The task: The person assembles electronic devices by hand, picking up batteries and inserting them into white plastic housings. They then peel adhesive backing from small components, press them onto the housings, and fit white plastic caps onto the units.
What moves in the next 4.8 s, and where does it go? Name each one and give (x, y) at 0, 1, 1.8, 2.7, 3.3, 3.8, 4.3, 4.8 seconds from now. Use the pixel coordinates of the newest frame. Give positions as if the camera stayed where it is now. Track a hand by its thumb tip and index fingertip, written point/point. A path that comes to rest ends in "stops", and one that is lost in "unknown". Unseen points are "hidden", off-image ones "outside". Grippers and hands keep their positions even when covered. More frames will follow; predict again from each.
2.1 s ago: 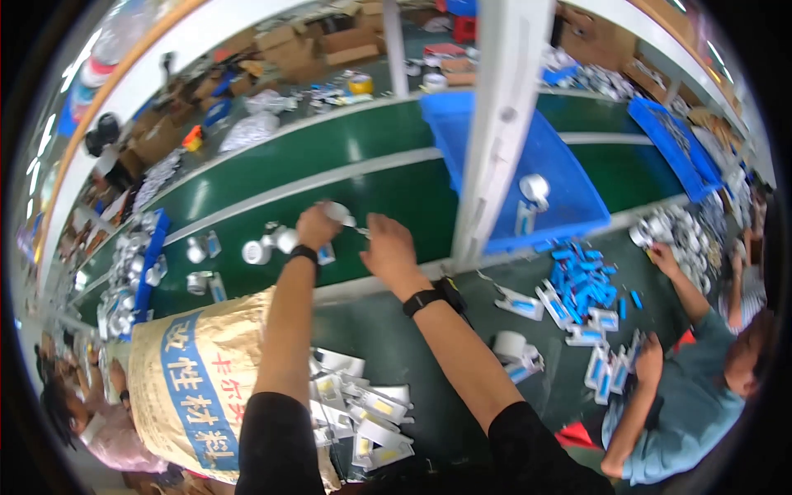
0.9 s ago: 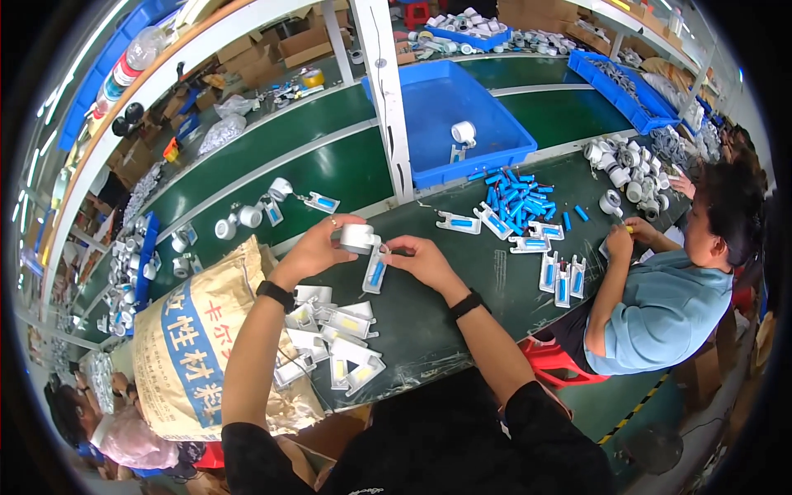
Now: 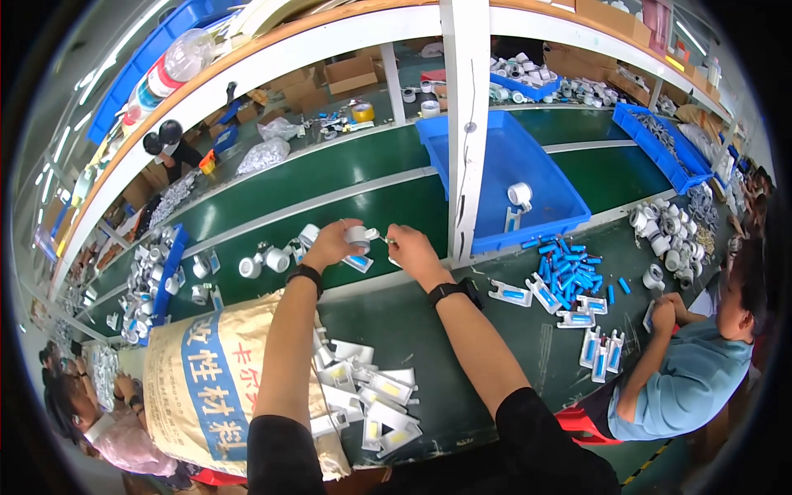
white round device with wired battery housing: (356, 236) (357, 227) (317, 292) stops
white plastic housing: hidden hidden (372, 378) (438, 435) (423, 431) (428, 431) stops
yellow adhesive backing strip: hidden hidden hidden (441, 433) (424, 428) (429, 429) stops
left hand: (361, 253)/(359, 225) (358, 237)/(354, 220) (364, 463)/(353, 447) (426, 440)/(424, 401) (409, 422)/(416, 397) (418, 423)/(423, 397) stops
right hand: (392, 244)/(393, 238) (382, 240)/(383, 233) (381, 386)/(375, 359) (437, 440)/(444, 425) (438, 447)/(431, 443) (443, 443)/(439, 439) (454, 432)/(450, 428) (448, 444)/(443, 441)

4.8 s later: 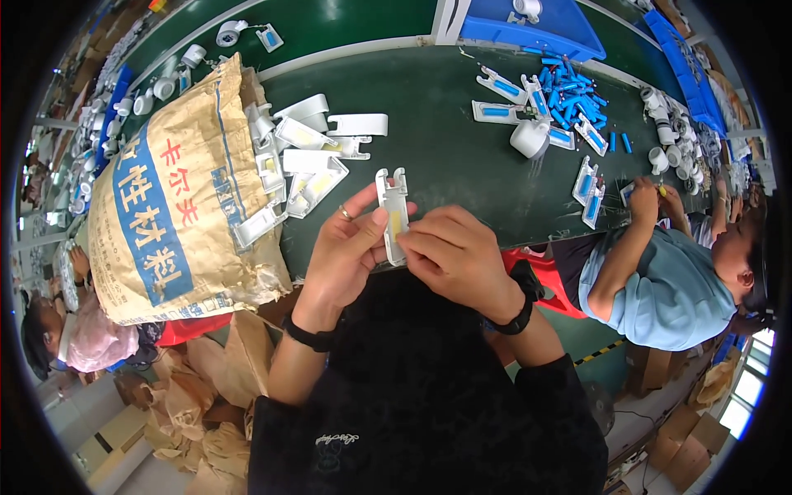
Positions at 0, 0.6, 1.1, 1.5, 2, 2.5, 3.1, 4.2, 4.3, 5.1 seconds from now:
white plastic housing: (395, 217) (421, 226) (544, 185) (554, 188) stops
white plastic housing: hidden hidden hidden hidden (317, 126) (359, 161) (391, 194) (505, 194) (507, 193) (512, 190)
white plastic housing: hidden hidden hidden hidden (348, 128) (348, 128) (348, 128) (348, 128) (348, 128) (336, 111)
yellow adhesive backing strip: (396, 223) (449, 207) (560, 232) hidden hidden hidden hidden hidden hidden hidden
yellow adhesive backing strip: hidden hidden hidden hidden hidden (366, 172) (393, 200) (566, 221) (570, 226) hidden
left hand: (381, 210)/(389, 183) (407, 216)/(418, 195) (530, 183)/(520, 169) (361, 137)/(360, 105) (336, 126)/(343, 107) (349, 169)/(360, 147) (384, 202)/(385, 170) (497, 198)/(491, 191) (502, 200)/(493, 191) (342, 125)/(325, 102)
right hand: (412, 248)/(407, 241) (463, 207)/(463, 203) (569, 240)/(567, 236) (479, 229)/(485, 222) (395, 135)/(405, 115) (382, 211)/(376, 192) (408, 226)/(399, 221) (571, 219)/(567, 217) (579, 226)/(573, 224) (453, 202)/(433, 211)

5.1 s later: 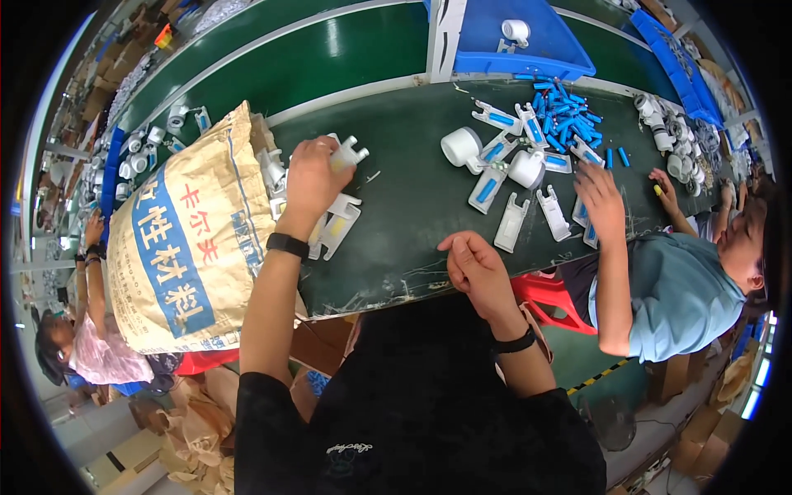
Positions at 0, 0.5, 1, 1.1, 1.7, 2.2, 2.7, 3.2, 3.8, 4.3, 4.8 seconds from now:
white plastic housing: (344, 156) (358, 226) (390, 242) (397, 246) (403, 254) (442, 249) (461, 236) stops
white round device with wired battery housing: (526, 170) (526, 170) (526, 170) (526, 170) (526, 170) (526, 170) (526, 170) (518, 151) (434, 105) (394, 108) (394, 108)
white round device with wired battery housing: (460, 146) (460, 146) (460, 146) (460, 146) (460, 146) (460, 146) (463, 146) (377, 123) (331, 124) stops
yellow adhesive backing strip: hidden hidden (390, 252) (398, 255) (404, 259) (510, 236) hidden hidden hidden hidden hidden
left hand: (350, 167)/(334, 146) (357, 224)/(349, 206) (373, 251)/(380, 213) (381, 252)/(388, 216) (397, 260)/(399, 223) (437, 251)/(435, 233) (487, 225)/(498, 199) (432, 148)/(432, 127) (374, 141)/(382, 120) (306, 190)/(301, 169) (321, 213)/(329, 177)
right hand: (456, 238)/(439, 247) (365, 259)/(368, 247) (435, 276)/(434, 263) (429, 282)/(424, 268) (419, 287)/(415, 282) (517, 240)/(515, 238) (555, 236)/(551, 262) (504, 166)/(524, 161) (441, 149)/(469, 125) (434, 163)/(443, 137) (410, 221)/(402, 229)

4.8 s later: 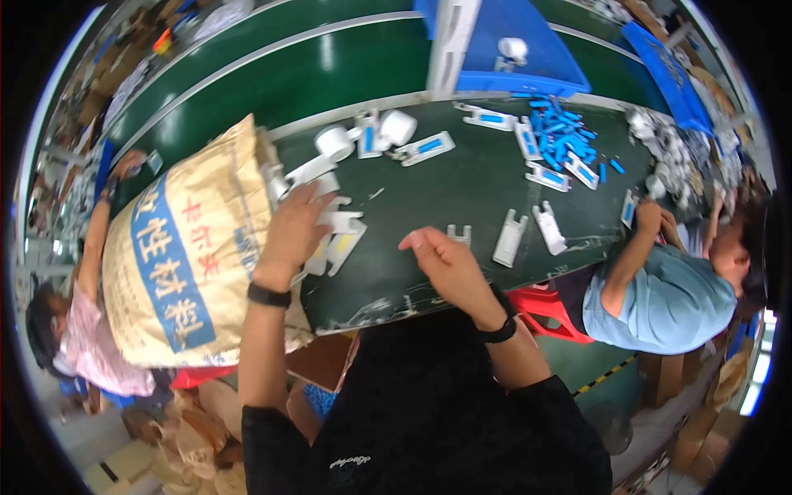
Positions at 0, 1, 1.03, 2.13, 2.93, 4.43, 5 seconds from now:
white plastic housing: (319, 213) (330, 253) (337, 256) (414, 261) (442, 255) stops
white plastic housing: hidden (353, 232) (353, 232) (353, 232) (350, 242) (366, 258) (364, 258)
white housing with blue battery: (489, 119) (489, 119) (489, 119) (489, 119) (489, 119) (539, 170) (573, 166)
yellow adhesive backing strip: hidden (330, 259) (338, 262) (521, 258) hidden hidden hidden
left hand: (321, 231)/(330, 195) (311, 253)/(315, 222) (317, 257)/(323, 226) (404, 262)/(397, 245) (342, 253)/(342, 227) (362, 265)/(356, 240) (359, 264)/(351, 238)
right hand: (413, 239)/(404, 247) (390, 282)/(378, 267) (381, 285)/(369, 270) (528, 247)/(524, 251) (424, 250)/(422, 229) (542, 184)/(551, 177) (568, 180)/(574, 166)

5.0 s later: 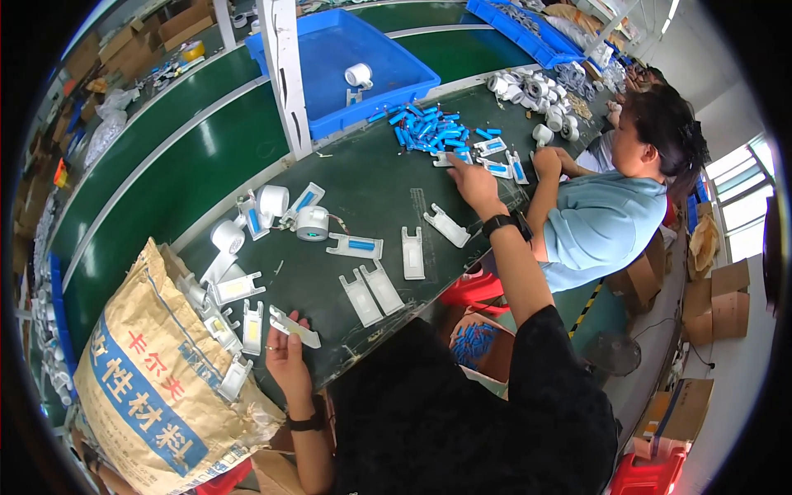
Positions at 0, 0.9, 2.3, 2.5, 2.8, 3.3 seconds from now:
white plastic housing: (295, 328) (318, 323) (344, 315) stops
white plastic housing: (238, 288) (238, 288) (236, 284) (216, 288) (314, 353) (311, 345)
left hand: (294, 334)/(278, 314) (309, 324)/(306, 299) (244, 299)/(231, 276) (229, 288)/(210, 276) (304, 350)/(276, 318) (293, 348)/(291, 323)
right hand: (452, 172)/(453, 157) (341, 339)/(331, 339) (379, 291)/(363, 307) (359, 324)/(345, 325) (323, 365)/(323, 377) (339, 356)/(329, 348)

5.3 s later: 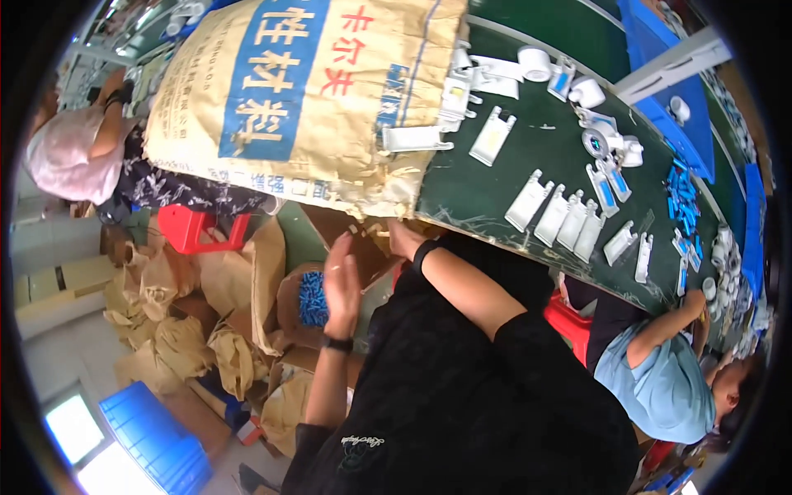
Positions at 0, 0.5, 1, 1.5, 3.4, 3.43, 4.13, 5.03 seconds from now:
bunch of blue batteries: hidden hidden hidden (660, 155) (536, 219) (537, 220) (545, 223) (529, 204)
blue battery: hidden hidden hidden hidden hidden hidden (562, 224) (628, 238)
left hand: (353, 257)/(349, 238) (388, 277)/(394, 259) (659, 192)/(666, 177) (646, 167)/(653, 164) (550, 212)/(557, 202) (550, 212)/(556, 202) (573, 232)/(580, 200) (544, 165)/(560, 175)
right hand: (369, 227)/(365, 226) (584, 269)/(574, 245) (651, 199)/(664, 186) (650, 199)/(659, 191) (639, 256)/(643, 252) (636, 255)/(640, 252) (567, 246)/(573, 232) (625, 245)/(629, 246)

